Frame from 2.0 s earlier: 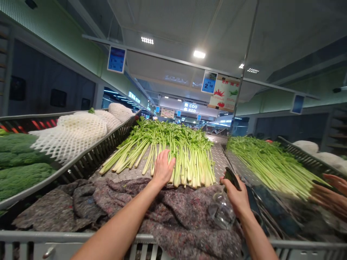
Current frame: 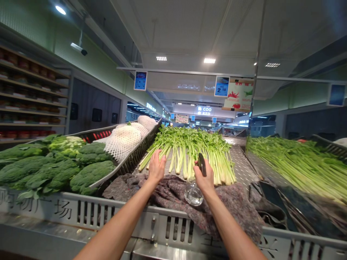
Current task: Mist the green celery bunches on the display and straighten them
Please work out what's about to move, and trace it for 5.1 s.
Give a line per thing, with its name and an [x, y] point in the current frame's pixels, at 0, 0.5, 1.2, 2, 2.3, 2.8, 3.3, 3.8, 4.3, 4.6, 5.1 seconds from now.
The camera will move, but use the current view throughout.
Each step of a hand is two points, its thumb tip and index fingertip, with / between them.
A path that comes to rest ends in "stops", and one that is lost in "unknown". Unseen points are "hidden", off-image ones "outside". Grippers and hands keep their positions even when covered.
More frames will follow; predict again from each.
clear spray bottle with black trigger: [196, 188] [184, 186] [173, 182] [186, 177] [191, 176] [203, 183] [216, 189] [230, 194] [240, 201] [239, 201] [229, 189]
left hand: [164, 155]/[162, 150] [156, 155]/[155, 150] [149, 150]/[148, 146] [161, 149]/[159, 145] [167, 149]/[166, 144] [181, 151]/[179, 146] [190, 153]/[187, 148] [200, 158]/[197, 151] [206, 162]/[204, 155] [206, 162]/[203, 156] [197, 160]/[194, 154]
right hand: [196, 165]/[196, 162] [185, 165]/[185, 161] [174, 162]/[173, 157] [187, 158]/[187, 154] [193, 157]/[193, 154] [204, 161]/[204, 159] [216, 166]/[216, 164] [233, 172]/[233, 168] [241, 180]/[241, 176] [240, 179]/[241, 175] [232, 169]/[233, 165]

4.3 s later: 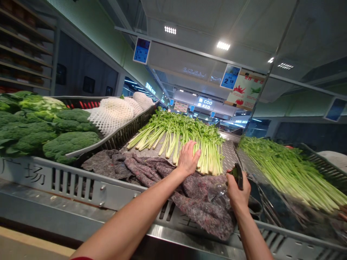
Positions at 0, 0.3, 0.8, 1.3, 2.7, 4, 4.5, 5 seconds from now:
clear spray bottle with black trigger: [223, 191] [222, 191] [215, 179] [208, 178] [189, 171] [172, 169] [162, 168] [154, 170]
left hand: [199, 150]/[197, 143] [198, 151]/[197, 144] [189, 147]/[188, 140] [181, 147]/[179, 141] [166, 143]/[165, 138] [149, 135]/[149, 129] [142, 131]/[142, 126] [140, 125]/[140, 121]
right hand: [229, 173]/[230, 169] [228, 172]/[230, 168] [223, 161]/[224, 157] [216, 160]/[218, 157] [196, 152]/[196, 150] [177, 149]/[177, 145] [167, 146]/[167, 144] [158, 148]/[159, 141]

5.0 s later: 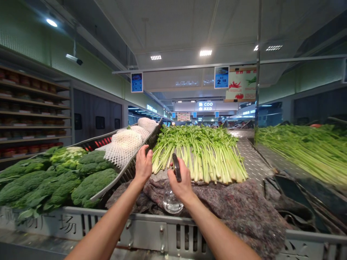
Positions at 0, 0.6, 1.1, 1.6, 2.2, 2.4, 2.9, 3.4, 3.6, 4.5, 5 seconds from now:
clear spray bottle with black trigger: [173, 194] [189, 174] [199, 177] [210, 181] [216, 179] [227, 173] [236, 179] [236, 178] [235, 176] [235, 181] [235, 181]
left hand: [150, 151]/[149, 146] [159, 148]/[157, 143] [169, 149]/[167, 144] [176, 153]/[174, 149] [179, 156]/[177, 152] [183, 154]/[181, 150] [193, 157]/[190, 152] stops
right hand: [171, 169]/[170, 162] [189, 154]/[189, 148] [197, 157]/[197, 150] [208, 161]/[207, 155] [217, 159]/[216, 154] [227, 155]/[226, 151] [239, 160]/[239, 155] [240, 160]/[240, 156] [240, 160]/[242, 155] [237, 160]/[237, 157] [238, 161]/[239, 155]

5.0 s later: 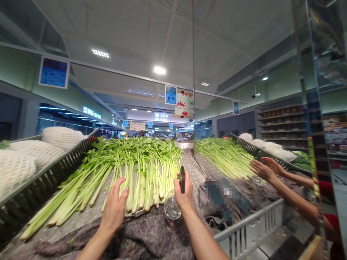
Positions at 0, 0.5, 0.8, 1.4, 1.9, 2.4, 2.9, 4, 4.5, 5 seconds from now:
clear spray bottle with black trigger: [175, 202] [174, 203] [173, 204] [166, 205] [164, 205] [160, 203] [152, 207] [150, 209] [139, 218] [122, 233]
left hand: [126, 188]/[126, 179] [125, 187]/[125, 178] [124, 187]/[124, 178] [121, 185]/[120, 177] [118, 185]/[118, 177] [117, 185]/[117, 178] [116, 185]/[117, 177] [105, 186]/[106, 178] [75, 196]/[77, 188] [56, 207]/[61, 197]
right hand: [177, 179]/[179, 172] [178, 179]/[178, 174] [176, 180]/[176, 175] [167, 182]/[168, 175] [166, 181]/[167, 175] [160, 178]/[160, 173] [152, 184]/[154, 176] [150, 184]/[152, 178] [142, 187]/[143, 183] [127, 196]/[128, 190]

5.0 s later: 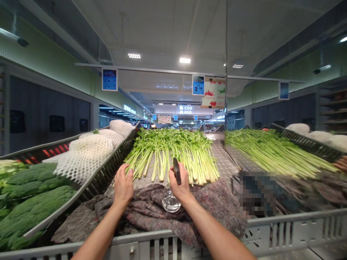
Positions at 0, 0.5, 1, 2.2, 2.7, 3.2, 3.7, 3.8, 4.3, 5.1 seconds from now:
clear spray bottle with black trigger: [172, 194] [163, 194] [151, 207] [185, 183] [185, 186] [194, 179] [202, 178] [204, 179] [205, 177] [210, 177]
left hand: [130, 170]/[130, 165] [126, 168]/[126, 163] [119, 166]/[120, 160] [164, 181]/[163, 165] unknown
right hand: [172, 171]/[172, 167] [163, 171]/[162, 165] [148, 181]/[148, 174] [184, 164]/[184, 159] [184, 166]/[184, 162] [193, 160]/[194, 156] [204, 161]/[205, 158] [206, 160]/[206, 158] [208, 161]/[209, 157] [211, 158]/[210, 157]

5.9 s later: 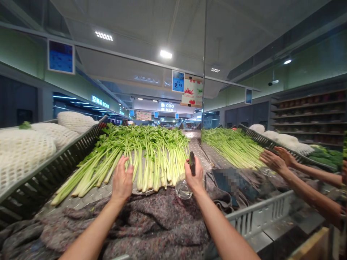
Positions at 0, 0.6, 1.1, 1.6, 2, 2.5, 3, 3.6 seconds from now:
clear spray bottle with black trigger: [185, 183] [182, 189] [166, 183] [166, 185] [164, 188] [149, 195] [137, 189] [120, 188]
left hand: [130, 166]/[129, 158] [129, 166]/[128, 158] [125, 165]/[124, 157] [125, 164]/[125, 157] [120, 166]/[120, 157] [97, 168]/[98, 158] [88, 167]/[90, 159] [72, 165]/[77, 157]
right hand: [187, 163]/[188, 160] [184, 164]/[184, 161] [168, 160]/[168, 159] [167, 164]/[169, 160] [163, 167]/[165, 162] [149, 168]/[150, 165] [139, 162]/[140, 159] [123, 159]/[125, 156]

